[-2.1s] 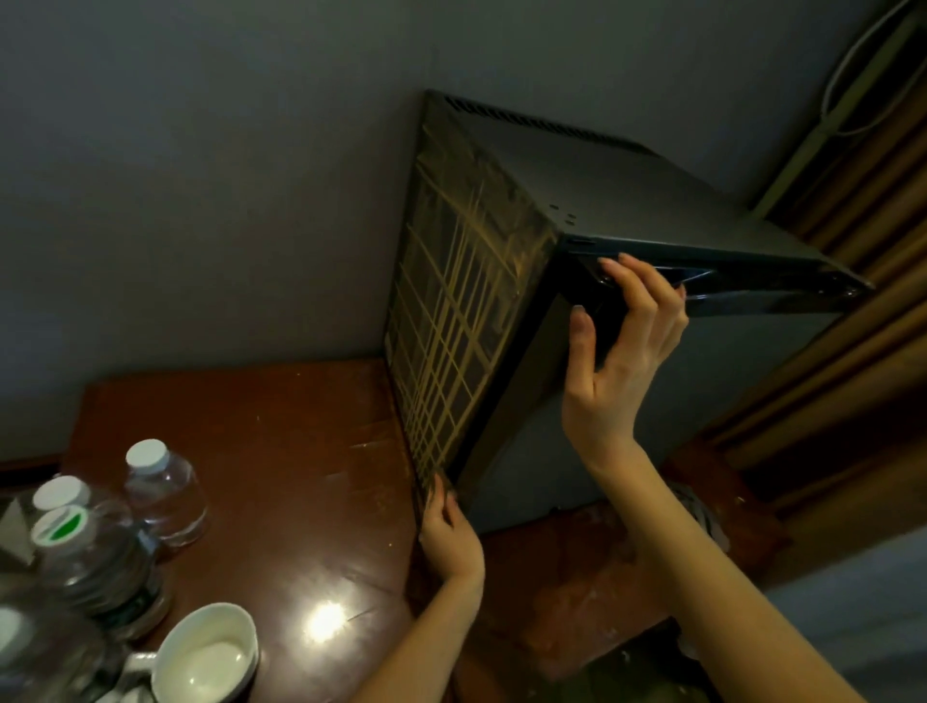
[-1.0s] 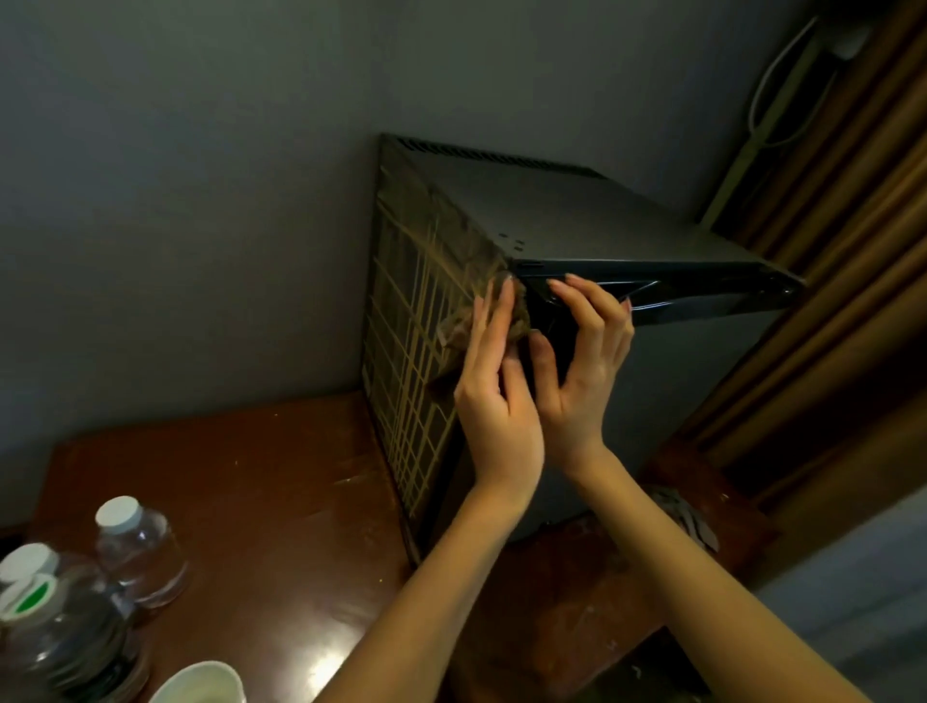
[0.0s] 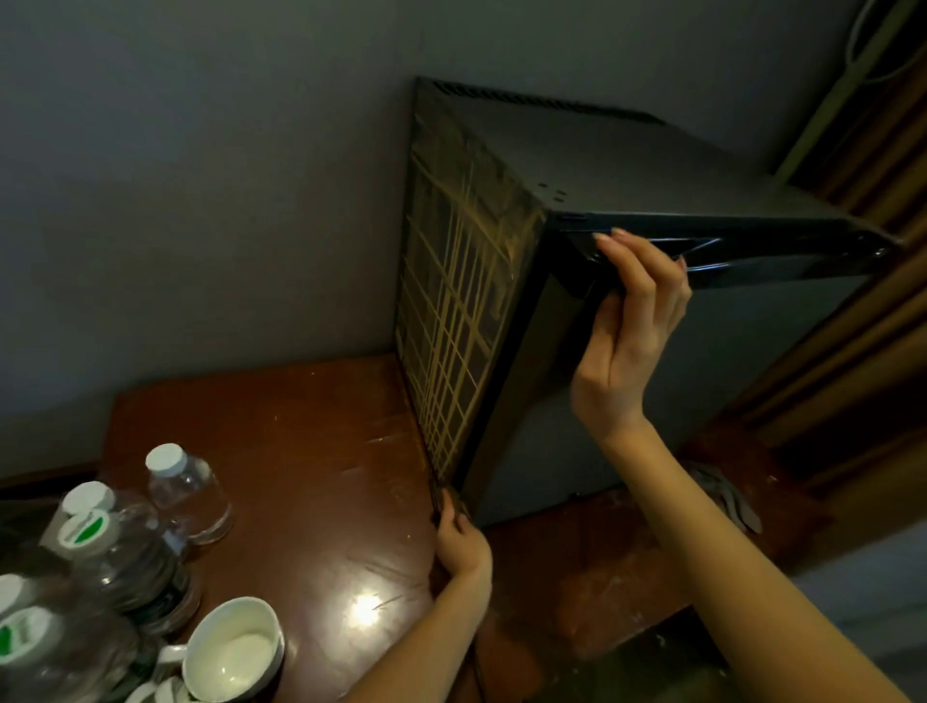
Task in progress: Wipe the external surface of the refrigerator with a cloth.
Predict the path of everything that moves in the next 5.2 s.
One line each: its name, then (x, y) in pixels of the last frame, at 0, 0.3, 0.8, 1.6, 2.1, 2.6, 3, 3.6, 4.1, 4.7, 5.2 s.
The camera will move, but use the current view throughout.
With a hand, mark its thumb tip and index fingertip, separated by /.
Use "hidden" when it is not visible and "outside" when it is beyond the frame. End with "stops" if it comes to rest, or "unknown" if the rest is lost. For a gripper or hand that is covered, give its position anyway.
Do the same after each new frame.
brown cleaning cloth: (446, 500) (478, 467) (493, 420) (557, 270) (530, 239) (503, 203) (458, 197) (429, 82) (419, 153) (452, 204) (442, 162)
left hand: (458, 517)/(443, 489) (493, 486)/(482, 442) (512, 441)/(488, 390) (569, 298)/(567, 227) (564, 250)/(536, 179) (522, 191)/(479, 159) (459, 200)/(425, 175) (431, 81)/(412, 82) (418, 162)/(395, 136) (454, 207)/(440, 174) (443, 180)/(426, 151)
right hand: (611, 288)/(607, 239) (614, 287)/(614, 235) (647, 295)/(624, 245) (644, 117)/(589, 100) (591, 126)/(547, 114) (549, 98)/(521, 94) (468, 101)/(461, 89) (449, 97)/(453, 68) (448, 95)/(456, 63) (449, 95)/(456, 66) (448, 95)/(441, 92)

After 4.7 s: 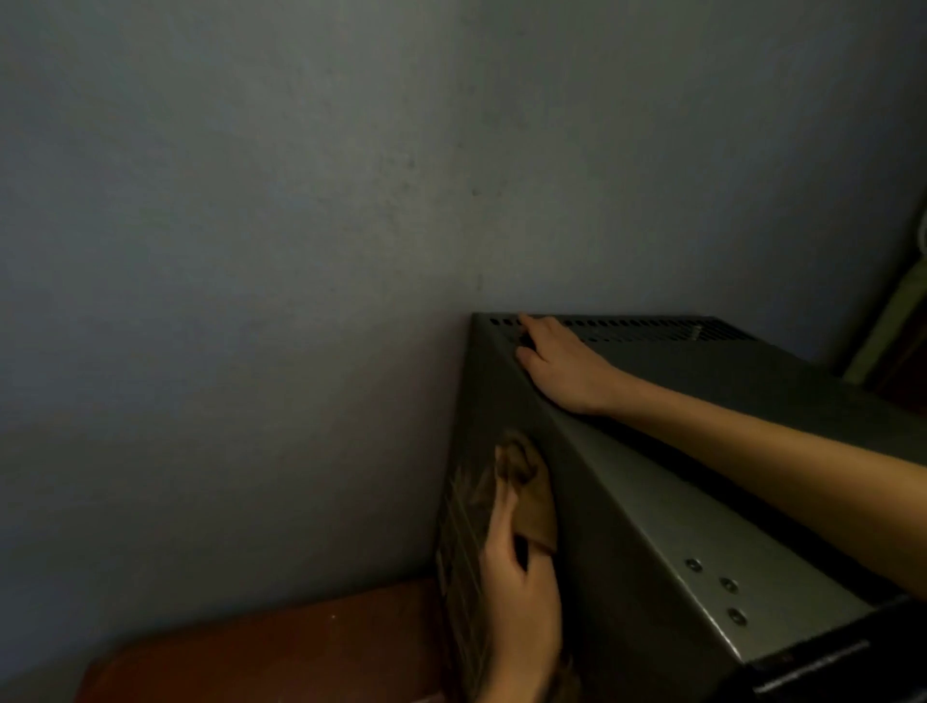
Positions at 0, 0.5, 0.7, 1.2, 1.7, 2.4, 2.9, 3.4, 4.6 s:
brown cleaning cloth: (527, 490) (506, 417) (605, 614) (524, 625) (545, 656) outside (517, 633) outside (485, 571)
left hand: (529, 494)/(509, 451) (509, 441)/(487, 402) (629, 640)/(578, 566) (539, 686)/(540, 659) outside/(532, 652) outside (524, 672)/(504, 626) outside (489, 598)/(468, 558)
right hand: (513, 345)/(517, 308) (511, 344)/(501, 332) (512, 344)/(505, 334) (576, 450)/(564, 405) (624, 499)/(596, 442) (639, 545)/(607, 460) (636, 542)/(604, 459) (602, 530)/(579, 439) (451, 477)/(413, 440)

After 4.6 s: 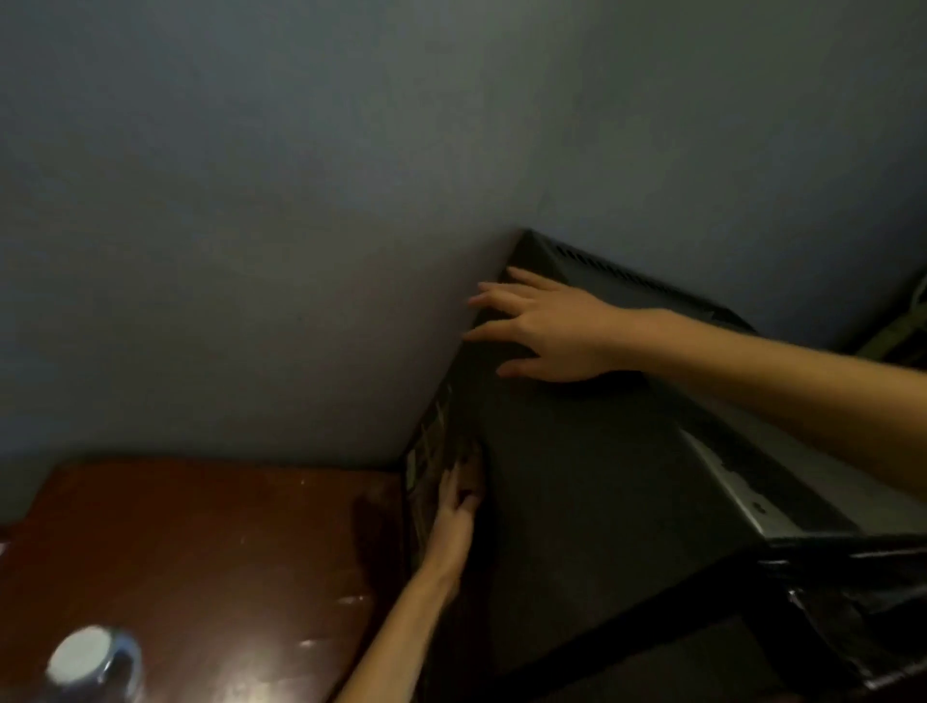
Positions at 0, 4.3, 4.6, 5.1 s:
brown cleaning cloth: (469, 470) outside outside (556, 699)
right hand: (487, 368)/(454, 327) (458, 641)/(413, 612) unknown

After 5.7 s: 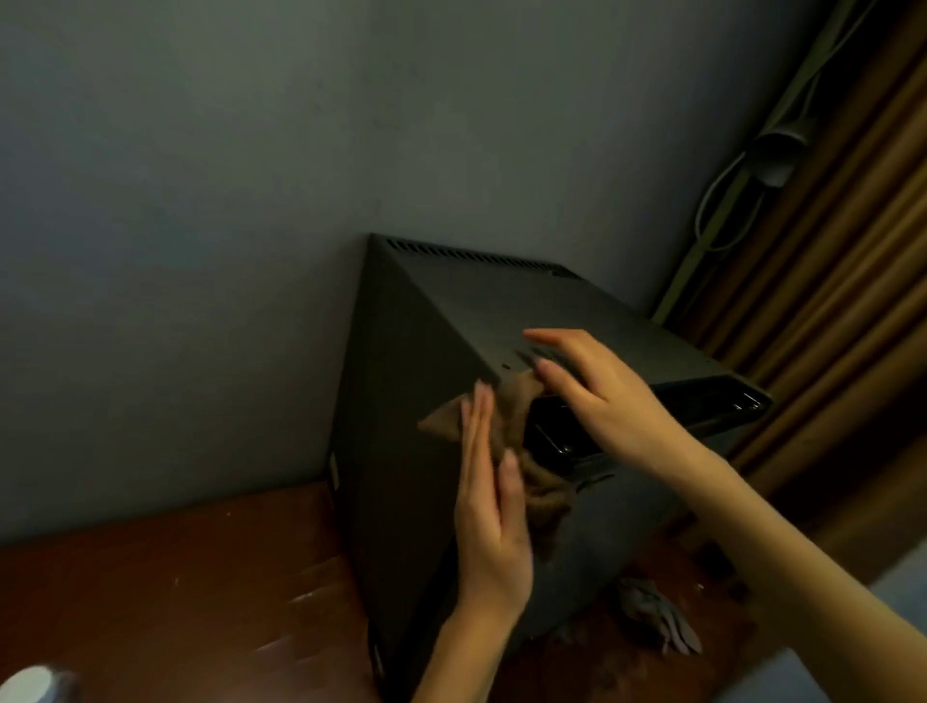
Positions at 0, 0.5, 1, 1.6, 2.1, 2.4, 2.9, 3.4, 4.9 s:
brown cleaning cloth: (510, 442) (491, 356) (370, 282) (363, 342) (510, 352) (407, 512) (624, 430) (613, 406) (741, 377)
left hand: (512, 458)/(485, 400) (473, 339)/(463, 292) (366, 291)/(363, 276) (374, 363)/(369, 351) (474, 336)/(480, 301) (430, 525)/(387, 484) (621, 458)/(633, 420) (643, 408)/(639, 359) (556, 422)/(603, 380)
right hand: (535, 359)/(523, 335) (510, 322)/(487, 302) (490, 311)/(487, 286) (477, 313)/(459, 296) (545, 370)/(525, 362) (620, 405)/(592, 385) (675, 432)/(673, 404) (699, 411)/(695, 390) (731, 403)/(726, 377)

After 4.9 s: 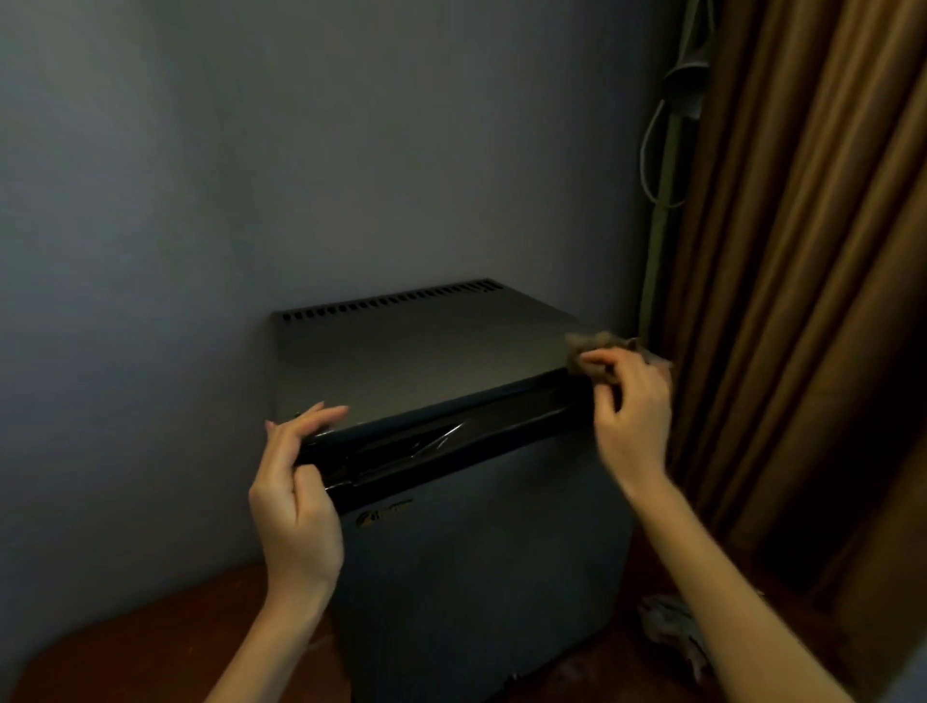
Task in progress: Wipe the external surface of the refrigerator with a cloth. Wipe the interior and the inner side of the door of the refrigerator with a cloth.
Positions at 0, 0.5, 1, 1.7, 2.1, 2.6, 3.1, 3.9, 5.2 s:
brown cleaning cloth: (605, 355) (322, 431) (327, 467) outside outside outside (660, 419) (764, 409) outside
mini fridge door: (485, 551) (485, 551) (523, 571) outside (817, 610) (800, 545) (804, 537) (790, 526) (795, 579)
left hand: (306, 463)/(344, 412) (289, 468)/(272, 455) (320, 502)/(308, 516) outside (779, 634)/(807, 577) (800, 590)/(776, 577) (818, 599)/(763, 556) (812, 565)/(761, 537) outside
right hand: (603, 386)/(591, 360) (341, 450)/(322, 429) (354, 455)/(338, 438) outside outside outside (672, 430)/(660, 403) (785, 436)/(753, 398) outside

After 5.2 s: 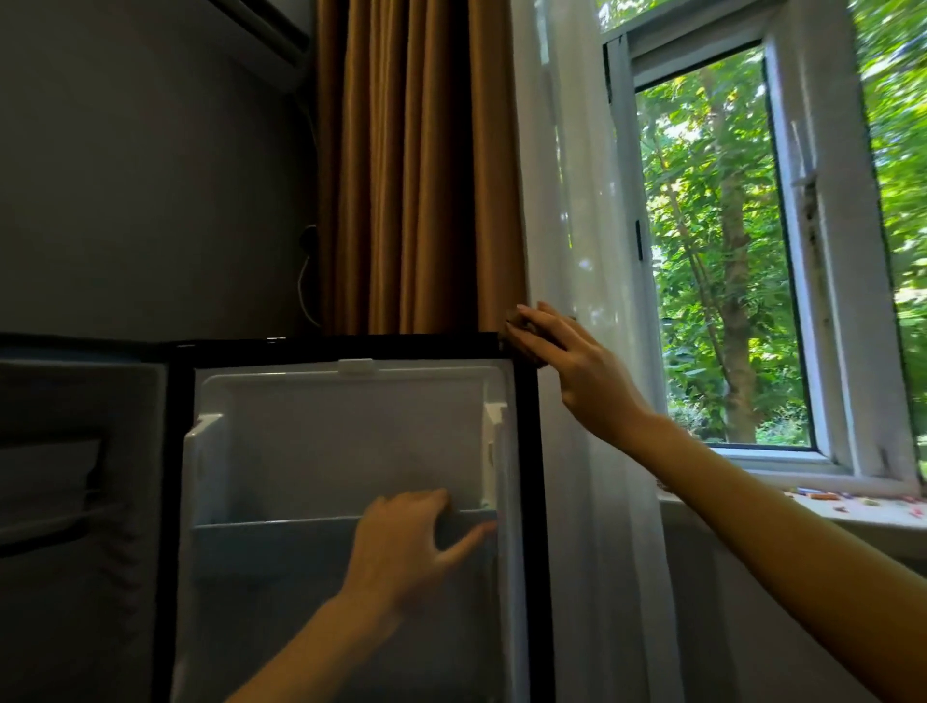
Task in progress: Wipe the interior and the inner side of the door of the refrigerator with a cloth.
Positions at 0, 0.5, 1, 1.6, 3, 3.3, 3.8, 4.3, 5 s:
brown cleaning cloth: (521, 330) (519, 383) (545, 674) (535, 565) (159, 361) (197, 376) (191, 638) outside (277, 516)
mini fridge door: (355, 551) (350, 576) (350, 574) (347, 569) (364, 557) stops
left hand: (488, 523)/(438, 536) (477, 514)/(437, 558) (482, 505)/(456, 544) (478, 504)/(452, 545) (170, 653)/(192, 544) (130, 651)/(137, 567) (11, 701)/(16, 612) outside/(4, 690) (152, 608)/(146, 499)
right hand: (565, 360)/(517, 326) (546, 406)/(510, 379) outside/(514, 663) (524, 607)/(523, 548) (177, 376)/(150, 368) (150, 415)/(135, 394) (130, 638)/(166, 561) outside/(140, 690) (289, 523)/(288, 469)

